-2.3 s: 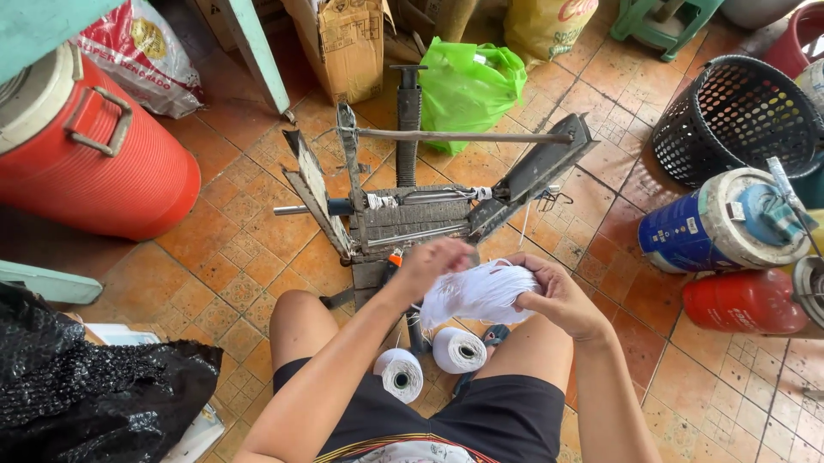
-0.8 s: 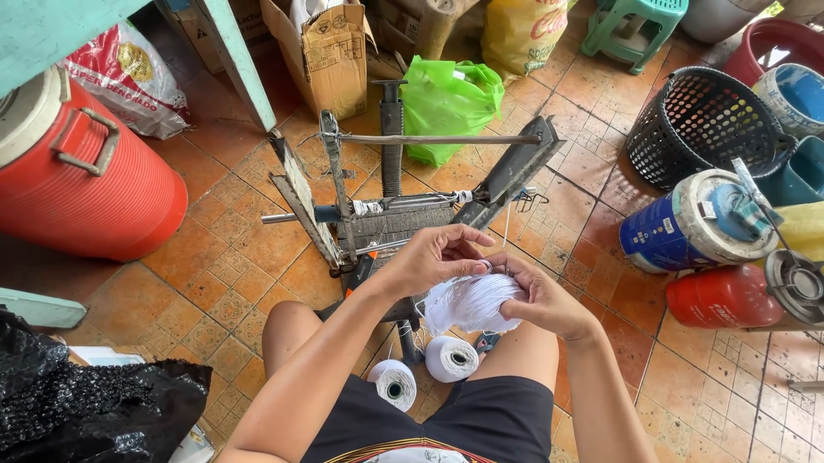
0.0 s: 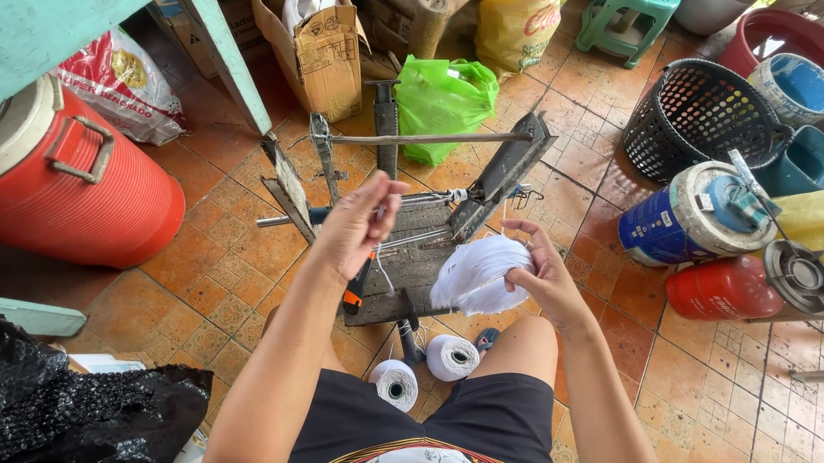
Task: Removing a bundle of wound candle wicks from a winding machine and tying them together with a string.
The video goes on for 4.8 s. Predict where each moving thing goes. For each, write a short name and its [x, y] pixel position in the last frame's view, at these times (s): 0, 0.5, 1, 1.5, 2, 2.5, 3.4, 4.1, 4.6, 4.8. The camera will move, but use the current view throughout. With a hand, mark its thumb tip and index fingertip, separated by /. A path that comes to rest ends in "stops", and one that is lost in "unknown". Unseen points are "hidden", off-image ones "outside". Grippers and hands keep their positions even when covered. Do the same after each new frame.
bundle of white candle wicks: [484, 274] [474, 272] [473, 238] [460, 267] [462, 272] [473, 314] [452, 311] [436, 324] [430, 316] [435, 315]
short white tying string: [381, 264] hidden hidden hidden hidden [374, 176] [409, 241] [428, 319] [424, 310] [420, 314]
left hand: [387, 179]/[405, 188] [480, 257]/[472, 231] [479, 229]/[480, 208] [469, 248]/[487, 222] [474, 254]/[474, 238] [379, 154]/[398, 159] [417, 245]/[419, 239] [437, 308]/[448, 310] [425, 303]/[436, 304] [424, 298]/[433, 296]
right hand: [507, 279]/[508, 224] [493, 260]/[503, 208] [447, 254]/[459, 219] [441, 269]/[456, 230] [431, 280]/[435, 256] [464, 285]/[465, 283] [438, 307]/[441, 300] [453, 275]/[432, 317] [440, 280]/[423, 309] [444, 287]/[422, 306]

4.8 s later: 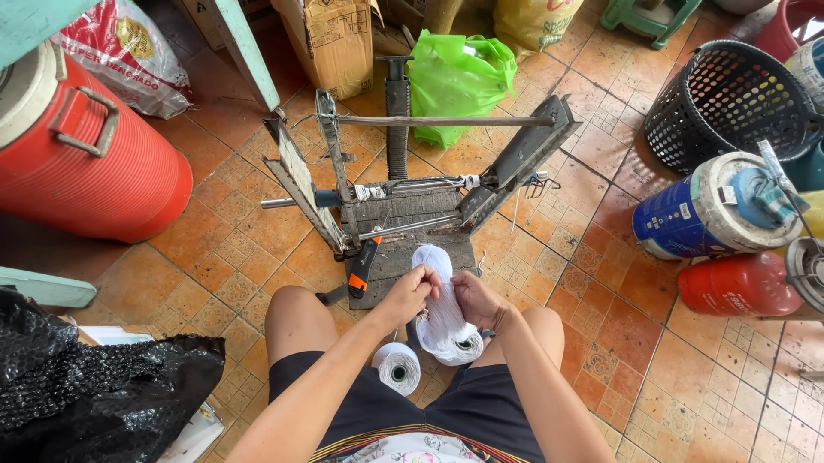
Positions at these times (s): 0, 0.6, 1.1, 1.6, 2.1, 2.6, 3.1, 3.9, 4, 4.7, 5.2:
bundle of white candle wicks: [442, 304] [464, 273] [425, 313] [432, 306] [485, 237] [510, 248] [431, 269] stops
short white tying string: [426, 302] [419, 295] [435, 267] [454, 277] [455, 243] [541, 216] [403, 283] [400, 273] [388, 279] [398, 281] [402, 285]
left hand: [430, 286]/[440, 284] [408, 298]/[416, 296] [446, 249]/[447, 247] [456, 285]/[459, 280] [446, 246]/[452, 256] [477, 222]/[482, 231] [392, 267]/[396, 274] [403, 253]/[414, 252] [386, 261]/[399, 251] [390, 267]/[396, 265] [403, 286]/[408, 286]
right hand: [452, 276]/[428, 294] [473, 259]/[460, 265] [427, 293]/[424, 299] [458, 268]/[449, 281] [506, 229]/[497, 219] [505, 241]/[508, 238] [416, 272]/[407, 278] [391, 279]/[386, 292] [393, 277]/[387, 288] [409, 290]/[403, 290] [407, 289]/[405, 293]

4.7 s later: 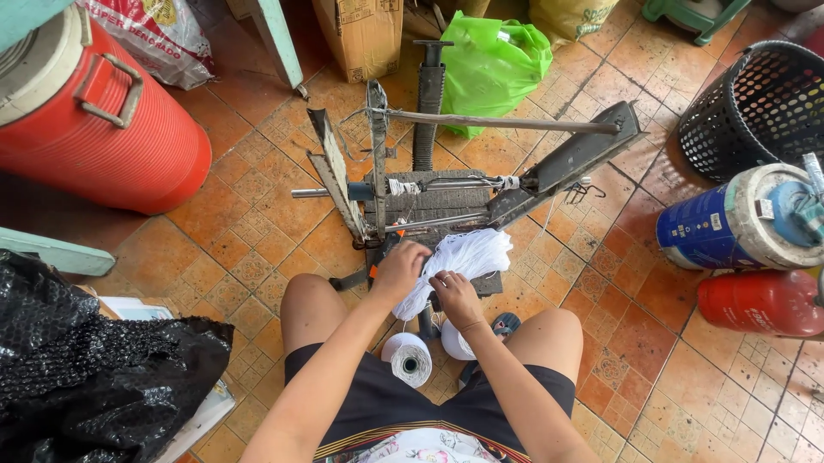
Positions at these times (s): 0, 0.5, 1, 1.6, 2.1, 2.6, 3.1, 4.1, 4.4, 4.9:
left hand: [419, 259]/[426, 258] [430, 279]/[434, 279] [422, 270]/[423, 264] [405, 258]/[410, 258] [404, 272]/[406, 280] [411, 272]/[413, 270] [421, 273]/[422, 267] [424, 274]/[424, 273] [415, 270]/[413, 271] [399, 264]/[399, 257]
right hand: [436, 283]/[431, 283] [437, 284]/[434, 287] [431, 296]/[431, 302] [436, 308]/[447, 305] [430, 284]/[430, 290] [428, 267]/[422, 269] [426, 273]/[420, 275] [428, 268]/[425, 272] [424, 275]/[419, 270] [442, 273]/[437, 267]

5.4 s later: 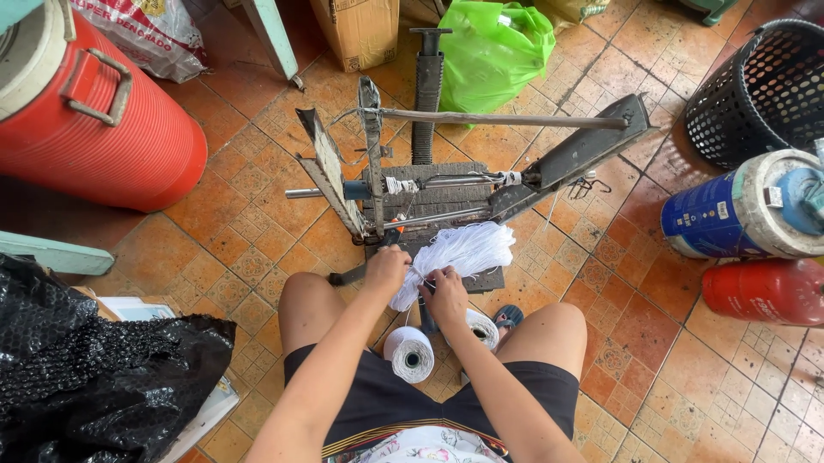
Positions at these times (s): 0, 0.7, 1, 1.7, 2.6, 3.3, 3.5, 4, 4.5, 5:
left hand: [406, 269]/[409, 266] [423, 271]/[421, 274] [421, 263]/[420, 266] [393, 251]/[392, 258] [406, 261]/[406, 268] [408, 268]/[408, 269] [412, 264]/[411, 269] [402, 265]/[401, 268] [410, 273]/[411, 277] [417, 277]/[417, 276]
right hand: [423, 287]/[432, 282] [422, 283]/[427, 275] [423, 279]/[427, 275] [435, 289]/[440, 285] [421, 289]/[428, 287] [423, 295]/[430, 293] [436, 287]/[430, 293] [439, 293]/[441, 298] [414, 305]/[424, 299] [438, 270]/[426, 272]

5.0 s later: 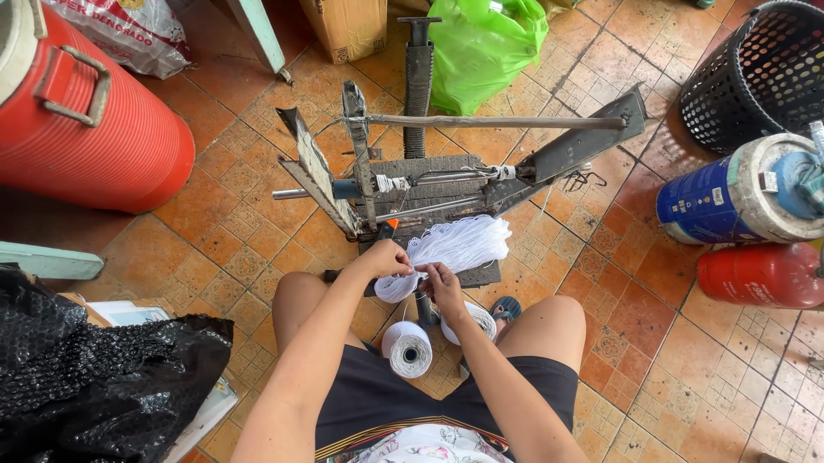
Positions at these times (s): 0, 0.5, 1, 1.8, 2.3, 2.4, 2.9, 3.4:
right hand: [431, 266]/[419, 268] [418, 267]/[414, 270] [413, 267]/[411, 273] [416, 265]/[419, 265] [415, 270]/[419, 262] [419, 269]/[423, 261] [421, 269]/[426, 268] [420, 276]/[423, 277]

